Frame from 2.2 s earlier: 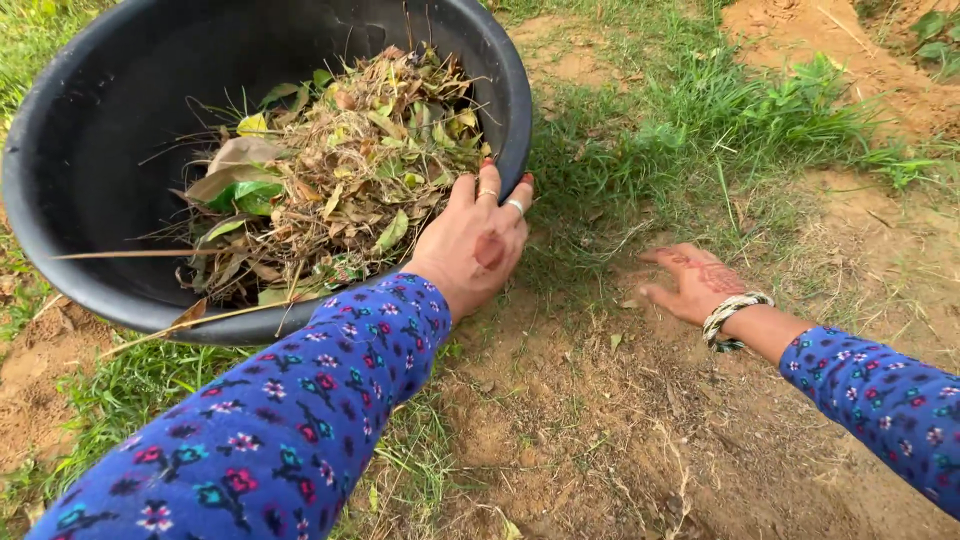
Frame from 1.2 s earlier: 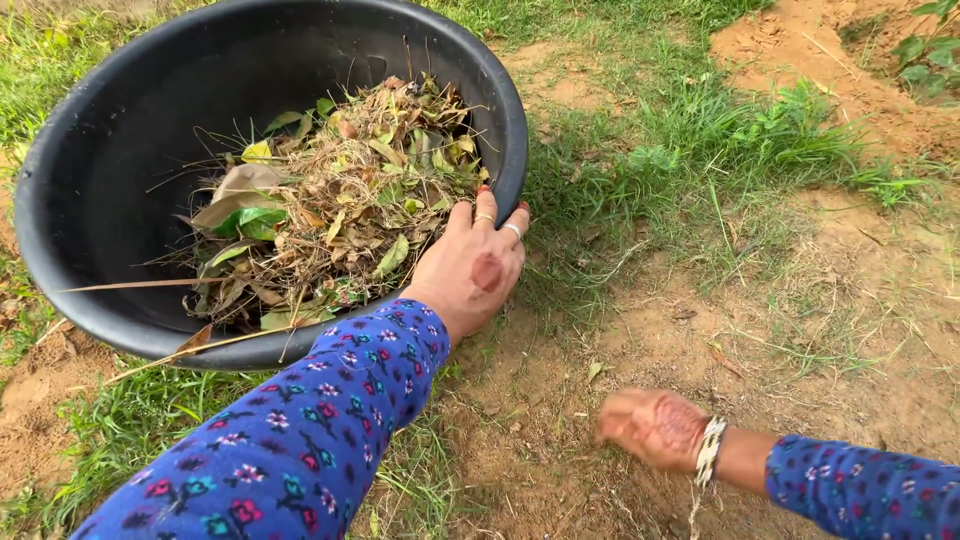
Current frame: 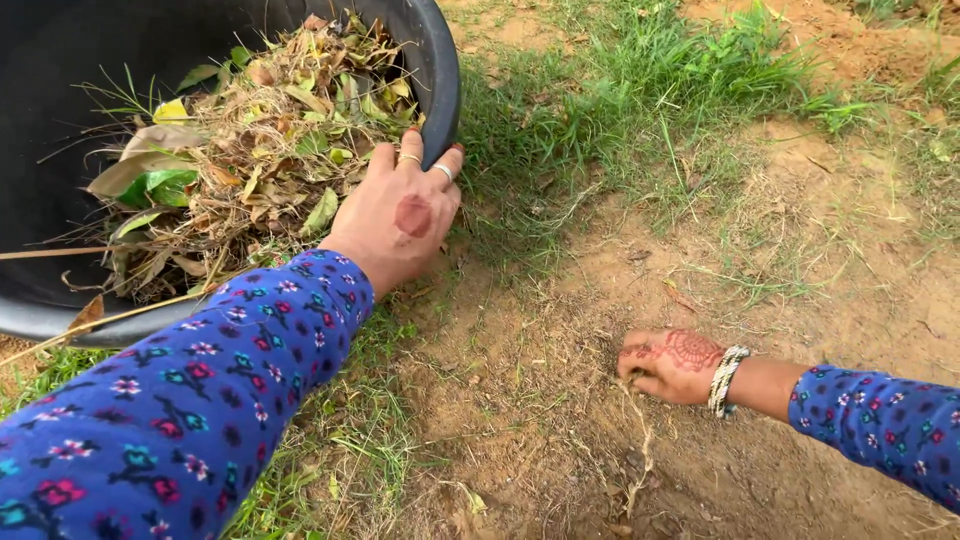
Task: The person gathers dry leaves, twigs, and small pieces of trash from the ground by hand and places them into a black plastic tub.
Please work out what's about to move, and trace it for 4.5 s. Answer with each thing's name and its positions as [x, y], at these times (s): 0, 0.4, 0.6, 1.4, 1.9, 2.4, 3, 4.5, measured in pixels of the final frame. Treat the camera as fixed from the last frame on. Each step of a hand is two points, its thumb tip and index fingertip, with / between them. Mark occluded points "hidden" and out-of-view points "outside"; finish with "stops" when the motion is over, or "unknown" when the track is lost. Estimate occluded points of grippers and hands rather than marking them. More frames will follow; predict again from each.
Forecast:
black plastic tub: [187, 135] [187, 129] [187, 135] [188, 137] [184, 133] [191, 132] [183, 129] [203, 121]
small bunch of dry leaves and twigs: [630, 381] [623, 473] [627, 502] [632, 437] [673, 301] [675, 364] [665, 278] [615, 295]
right hand: [635, 387]/[638, 381] [640, 483]/[610, 465] [656, 522]/[608, 498] [630, 419]/[636, 426] [678, 310]/[672, 304] [664, 347]/[663, 336] [687, 278]/[665, 253] [602, 309]/[605, 285]

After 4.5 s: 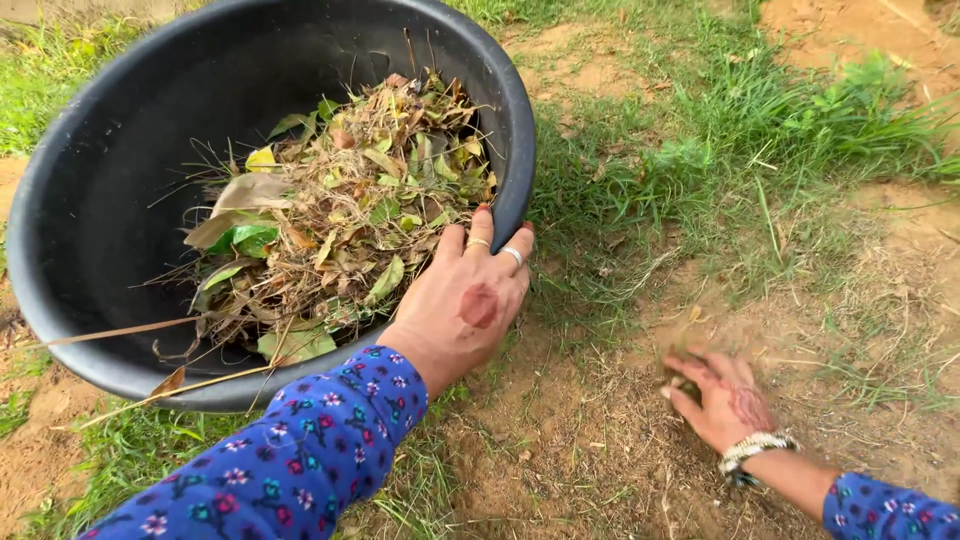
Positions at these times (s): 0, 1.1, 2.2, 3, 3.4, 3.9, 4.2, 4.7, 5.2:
black plastic tub: [271, 199] [254, 206] [265, 200] [280, 191] [274, 188] [273, 192] [259, 193] [247, 201] [248, 200]
left hand: [502, 302]/[508, 264] [496, 312]/[500, 288] [497, 304]/[508, 275] [501, 302]/[512, 270] [506, 301]/[514, 271] [509, 299]/[515, 270] [504, 303]/[509, 279] [494, 309]/[507, 285] [496, 306]/[500, 294]
right hand: [664, 390]/[668, 362] [486, 197]/[475, 183] [589, 342]/[571, 341] [515, 300]/[511, 267] [549, 365]/[528, 348] [538, 349]/[528, 325] [549, 459]/[540, 436] [592, 319]/[578, 320] [466, 174]/[462, 150]

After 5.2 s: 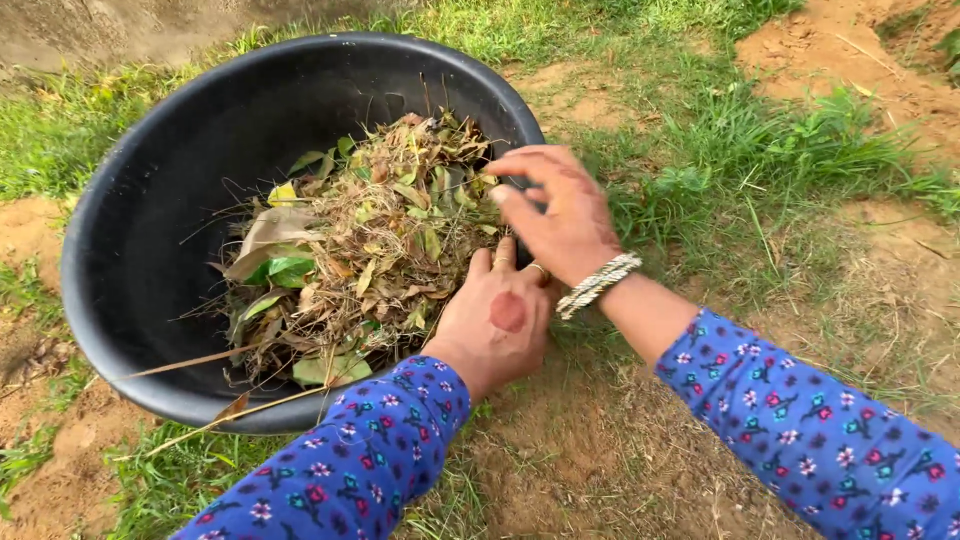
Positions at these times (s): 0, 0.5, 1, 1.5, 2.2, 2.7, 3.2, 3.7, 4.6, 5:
black plastic tub: [306, 231] [314, 230] [311, 226] [315, 230] [313, 228] [323, 235] [318, 234] [333, 233] [322, 233] [319, 238]
right hand: [506, 202]/[501, 180] [499, 357]/[507, 322] [581, 474]/[580, 478] [561, 473]/[551, 460] [603, 290]/[595, 284] [527, 236]/[516, 210] [687, 385]/[683, 382] [703, 379]/[701, 368] [627, 207]/[628, 206] [561, 219]/[555, 208]

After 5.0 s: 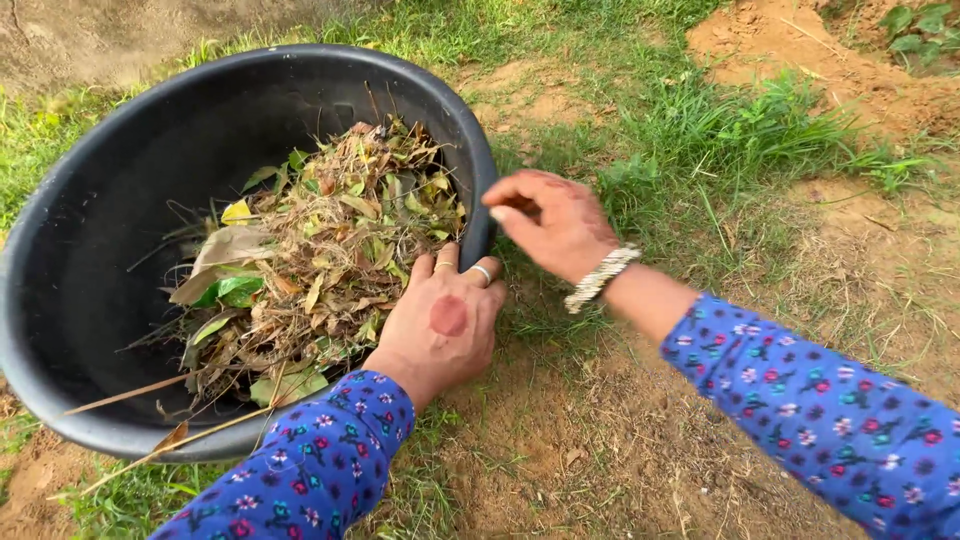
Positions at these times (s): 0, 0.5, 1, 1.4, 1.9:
right hand: [499, 217]/[493, 205] [652, 342]/[640, 322] [604, 361]/[603, 354] [596, 364]/[591, 353] [540, 225]/[542, 219]

